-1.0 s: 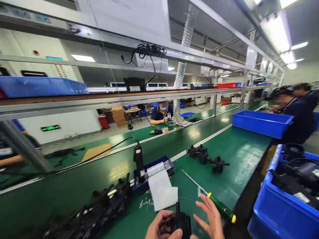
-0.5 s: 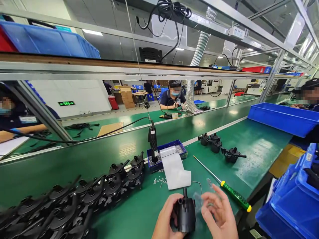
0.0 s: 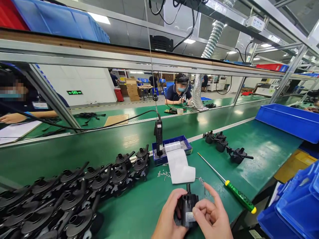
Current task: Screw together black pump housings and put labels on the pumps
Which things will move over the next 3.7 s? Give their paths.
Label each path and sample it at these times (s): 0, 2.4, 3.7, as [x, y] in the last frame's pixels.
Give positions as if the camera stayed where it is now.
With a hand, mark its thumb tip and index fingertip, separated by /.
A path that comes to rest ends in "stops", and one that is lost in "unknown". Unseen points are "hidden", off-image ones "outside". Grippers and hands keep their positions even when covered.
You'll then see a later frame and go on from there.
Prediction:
black pump housing: [188, 208] [173, 198] [173, 198]
black pump housing: [238, 155] [201, 222] [192, 218]
left hand: [190, 217]/[188, 196] [190, 224]/[197, 211] [184, 220]/[188, 204]
right hand: [196, 203]/[204, 185] [206, 195]/[212, 174] [200, 220]/[201, 231]

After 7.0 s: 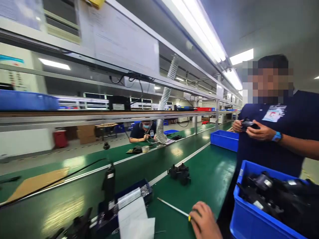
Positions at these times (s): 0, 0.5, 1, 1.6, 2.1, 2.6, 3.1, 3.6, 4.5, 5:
white label strip: [135, 219] [138, 216] [132, 213] [133, 207] [130, 209] [130, 210] [132, 209] stops
green and yellow screwdriver: [190, 217] [188, 186] stops
right hand: [192, 216]/[187, 218] [144, 195]/[146, 201] [142, 212]/[145, 208] [140, 209]/[142, 215] [138, 209]/[142, 216] [141, 208]/[137, 212] [144, 203]/[144, 189] [138, 207]/[145, 186] [138, 212]/[139, 192] [140, 206]/[146, 185]

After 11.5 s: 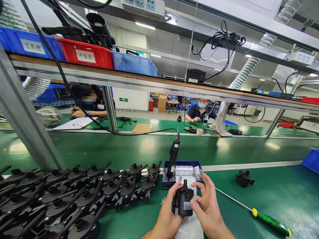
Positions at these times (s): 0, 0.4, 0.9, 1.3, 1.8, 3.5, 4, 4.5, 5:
black pump housing: hidden hidden hidden hidden [254, 194] [235, 187] [183, 201] [181, 199] [180, 199]
left hand: [185, 206]/[180, 184] [183, 205]/[179, 185] [184, 203]/[178, 183] [184, 204]/[179, 183] [184, 204]/[180, 184] [193, 231]/[195, 205] [185, 205]/[175, 183] stops
right hand: [195, 197]/[203, 176] [196, 197]/[202, 177] [194, 199]/[200, 181] [201, 195]/[208, 177] [196, 197]/[203, 179] [234, 174]/[251, 160] [204, 186]/[211, 173] [194, 194]/[199, 181] [191, 196]/[198, 182]

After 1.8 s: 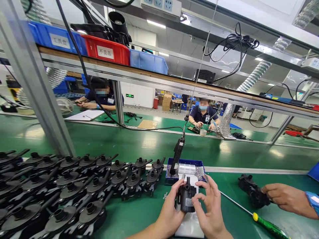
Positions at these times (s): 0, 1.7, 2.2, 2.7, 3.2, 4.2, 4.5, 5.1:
black pump housing: [258, 197] [237, 190] [187, 197] [186, 195] [185, 195] [206, 192] [224, 215] [224, 215]
black pump housing: [246, 183] [246, 183] [246, 183] [246, 183] [246, 183] [246, 183] [246, 183] [223, 178]
left hand: [186, 201]/[183, 181] [194, 227]/[197, 202] [187, 202]/[178, 179] [187, 201]/[176, 178] [186, 200]/[176, 178] [191, 220]/[187, 190] [190, 215]/[190, 191] [190, 215]/[190, 192]
right hand: [199, 195]/[206, 178] [237, 176]/[255, 164] [208, 185]/[215, 174] [198, 191]/[202, 180] [194, 193]/[201, 181] [202, 197]/[208, 175] [232, 185]/[237, 179] [226, 173]/[236, 166]

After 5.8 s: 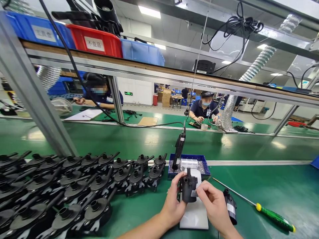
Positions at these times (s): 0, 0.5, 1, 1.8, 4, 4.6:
black pump housing: [188, 188] [190, 189] [189, 189] [194, 196] hidden hidden
left hand: [186, 192]/[182, 174] [187, 194]/[185, 177] [188, 194]/[185, 177] [188, 200]/[188, 183] unknown
right hand: [198, 188]/[199, 199] [194, 190]/[195, 201] [194, 194]/[192, 197] [196, 199]/[199, 177] unknown

